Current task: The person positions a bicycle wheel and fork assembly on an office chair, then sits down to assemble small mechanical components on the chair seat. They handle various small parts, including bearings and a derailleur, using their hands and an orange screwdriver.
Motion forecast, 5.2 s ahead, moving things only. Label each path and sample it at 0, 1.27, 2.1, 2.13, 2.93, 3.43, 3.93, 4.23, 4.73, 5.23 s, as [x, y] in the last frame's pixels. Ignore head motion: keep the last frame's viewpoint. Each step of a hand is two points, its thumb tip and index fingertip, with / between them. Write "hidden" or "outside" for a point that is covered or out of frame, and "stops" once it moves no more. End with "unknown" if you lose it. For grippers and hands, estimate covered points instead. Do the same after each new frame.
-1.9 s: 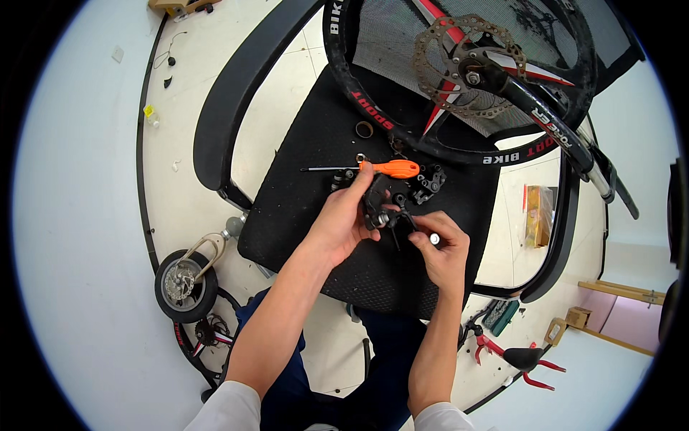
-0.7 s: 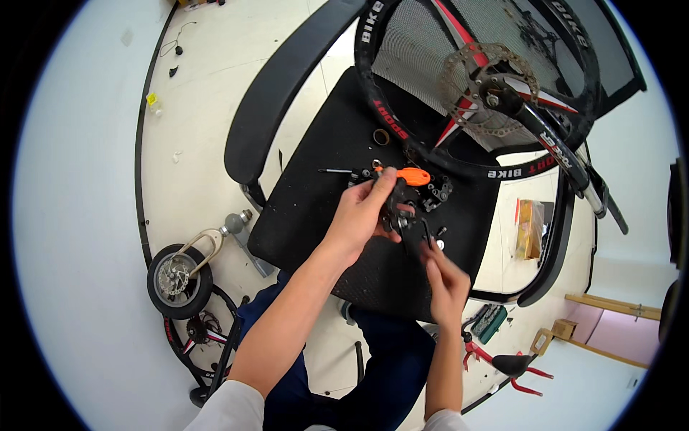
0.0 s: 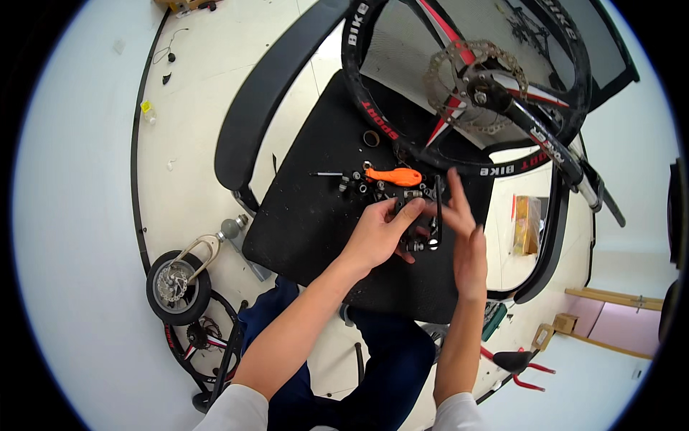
black disc brake caliper with mounting bracket: [413, 221] [410, 212] [405, 208] [406, 208] [403, 202] [404, 212] [403, 214] [406, 215] [409, 209] [410, 210]
black L-shaped hex key: [438, 205] hidden [426, 187] [427, 188] [447, 213] stops
left hand: [420, 200]/[421, 213] [417, 195]/[420, 200] [431, 234]/[423, 204] [430, 235]/[423, 205] [411, 208]/[413, 189] [410, 212]/[411, 211] [411, 225]/[406, 219] [411, 220]/[406, 218] [409, 211]/[411, 207] [401, 213]/[410, 202]
right hand: [486, 228]/[427, 205] [435, 224]/[432, 209] [435, 224]/[431, 207] [436, 224]/[432, 207] [427, 231]/[429, 221] [419, 240]/[421, 231] [411, 251]/[412, 240] [411, 248]/[415, 239] [412, 242]/[416, 227] [411, 243]/[416, 237]

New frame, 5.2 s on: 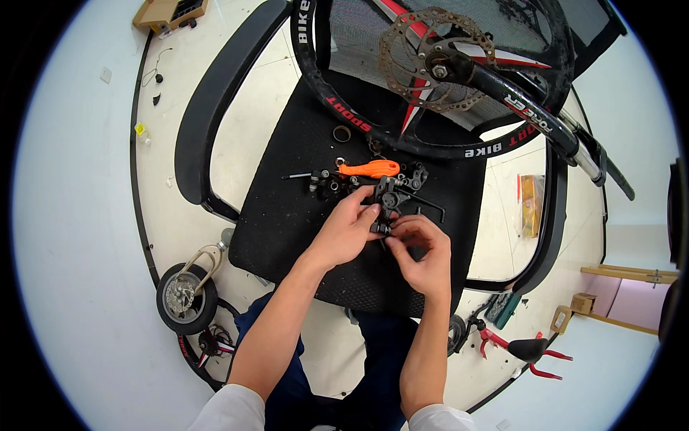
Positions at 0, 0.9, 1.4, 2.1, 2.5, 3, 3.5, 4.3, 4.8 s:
black disc brake caliper with mounting bracket: [388, 203] [389, 202] [394, 195] [402, 201] [399, 204] [389, 216] [380, 215] stops
left hand: [378, 207]/[389, 194] [376, 205]/[387, 193] [379, 202]/[388, 183] [387, 204]/[390, 180] [387, 210]/[389, 188] [380, 221]/[375, 205] [373, 214]/[368, 201] [369, 215]/[365, 200] [367, 217]/[364, 201]
right hand: [393, 237]/[397, 230] [399, 231]/[403, 226] [400, 221]/[401, 223] [409, 213]/[397, 231] [405, 226]/[400, 233] [387, 252]/[390, 247] [389, 245]/[389, 238] stops

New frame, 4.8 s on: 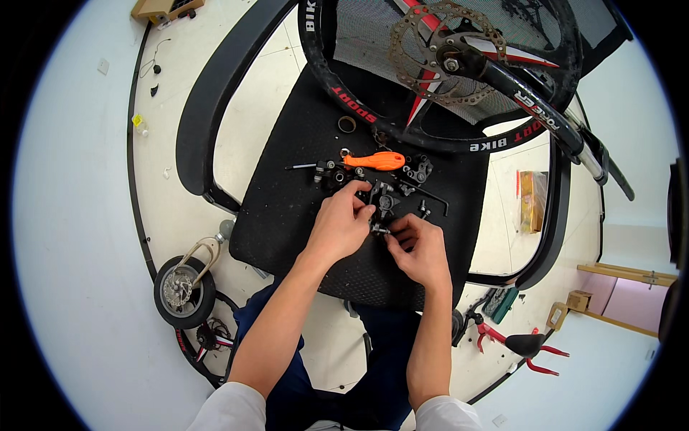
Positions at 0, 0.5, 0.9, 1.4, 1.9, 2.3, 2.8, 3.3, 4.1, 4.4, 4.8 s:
black disc brake caliper with mounting bracket: [382, 206] [392, 201] [404, 204] [390, 221] [392, 217] [389, 216] [395, 212] [396, 215] [397, 227] [404, 216] [400, 213]
left hand: [371, 209]/[367, 193] [378, 207]/[379, 190] [382, 202]/[386, 190] [387, 194]/[384, 195] [394, 204]/[393, 203] [392, 198]/[390, 203] [399, 203]/[390, 205] [401, 201]/[388, 202] [386, 223]/[388, 208] [398, 214]/[393, 205] [393, 204]/[391, 193]
right hand: [391, 238]/[396, 231] [395, 219]/[405, 204] [403, 217]/[420, 195] [390, 242]/[394, 216] [409, 215]/[408, 216] [401, 217]/[404, 214] [404, 211]/[404, 210] [410, 209]/[409, 212] [408, 224]/[410, 218] [415, 216]/[419, 209] [410, 217]/[415, 212]

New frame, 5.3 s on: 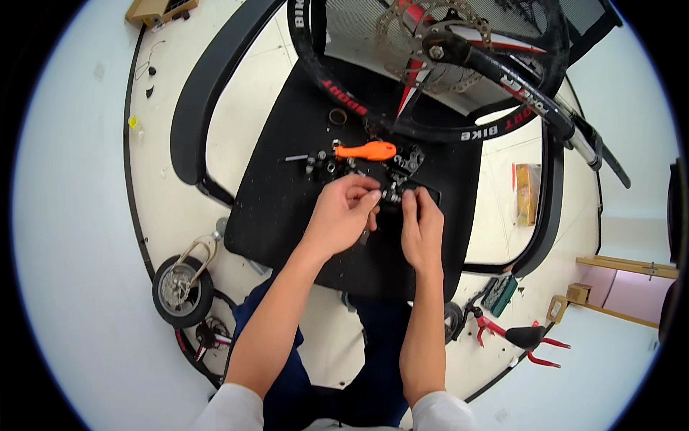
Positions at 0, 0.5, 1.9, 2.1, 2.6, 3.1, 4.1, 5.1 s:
left hand: [374, 202]/[375, 197] [377, 194]/[383, 191] [386, 207]/[386, 194] [384, 203]/[387, 189] [377, 204]/[376, 191] [371, 193]/[373, 195] [376, 191]/[379, 190] [369, 184]/[373, 189]
right hand: [404, 197]/[407, 208] [398, 201]/[397, 197] [406, 206]/[405, 199] [406, 203]/[403, 204] [398, 205]/[401, 204] [399, 198]/[392, 210] [405, 190]/[392, 207] [394, 197]/[386, 214]

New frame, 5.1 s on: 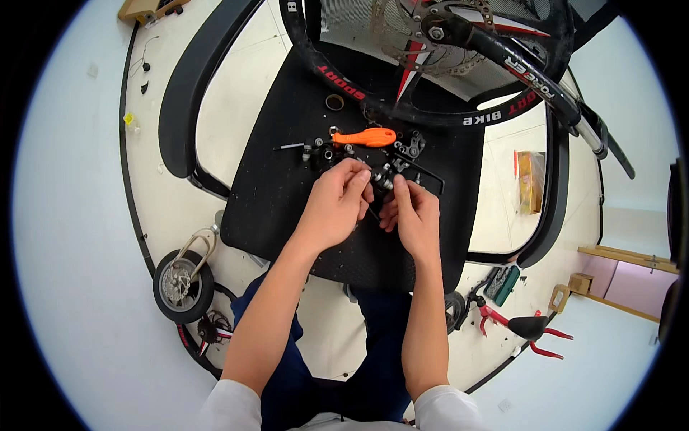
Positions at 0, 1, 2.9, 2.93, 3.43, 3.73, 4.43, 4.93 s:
black disc brake caliper with mounting bracket: [382, 183] [379, 198] [385, 189] [385, 189] [384, 190] [387, 194] [371, 193] [376, 183]
left hand: [367, 173]/[372, 178] [375, 192]/[371, 187] [375, 183]/[375, 200] [376, 184]/[376, 200] [377, 185]/[376, 204] [376, 182]/[377, 201] [369, 195]/[357, 178] [379, 201]/[368, 179]
right hand: [394, 186]/[385, 203] [391, 194]/[390, 191] [402, 188]/[398, 193] [402, 188]/[398, 196] [397, 187]/[397, 185] [396, 189]/[395, 189] [373, 201]/[383, 199] [385, 195]/[384, 188]

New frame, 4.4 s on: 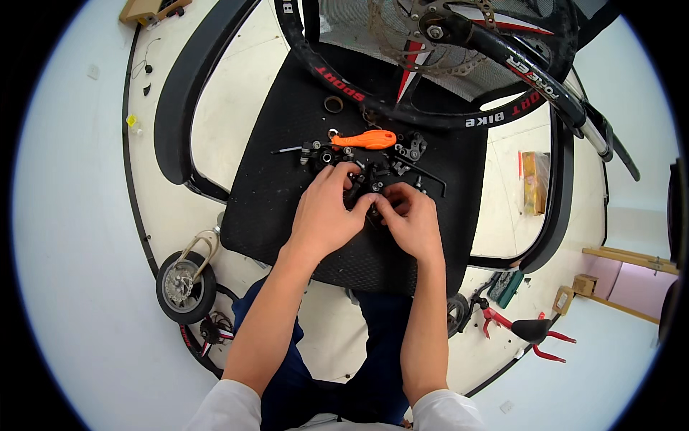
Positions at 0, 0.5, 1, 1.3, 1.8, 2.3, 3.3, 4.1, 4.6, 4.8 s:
black disc brake caliper with mounting bracket: [371, 192] [376, 181] [371, 181] [376, 176] [393, 181] [412, 204] hidden hidden hidden hidden
black disc brake caliper with silver bolts: [324, 156] [324, 156] [324, 156] [324, 156] [323, 156] [321, 156] [381, 188] [378, 192] [370, 207] [364, 200]
left hand: [369, 194]/[357, 176] [379, 200]/[368, 178] [359, 189]/[357, 181] [362, 187]/[359, 178] [380, 199]/[386, 171] [324, 162]/[311, 137] [374, 201]/[372, 181] [376, 181]/[376, 189] [371, 196]/[368, 200] [360, 184]/[360, 190]
right hand: [374, 200]/[384, 198] [386, 194]/[385, 187] [380, 196]/[387, 177] [380, 192]/[389, 170] [393, 186]/[402, 169] [390, 198]/[417, 164] [414, 172]/[397, 186] [402, 182]/[389, 193] [392, 205]/[385, 201] [388, 195]/[383, 193]

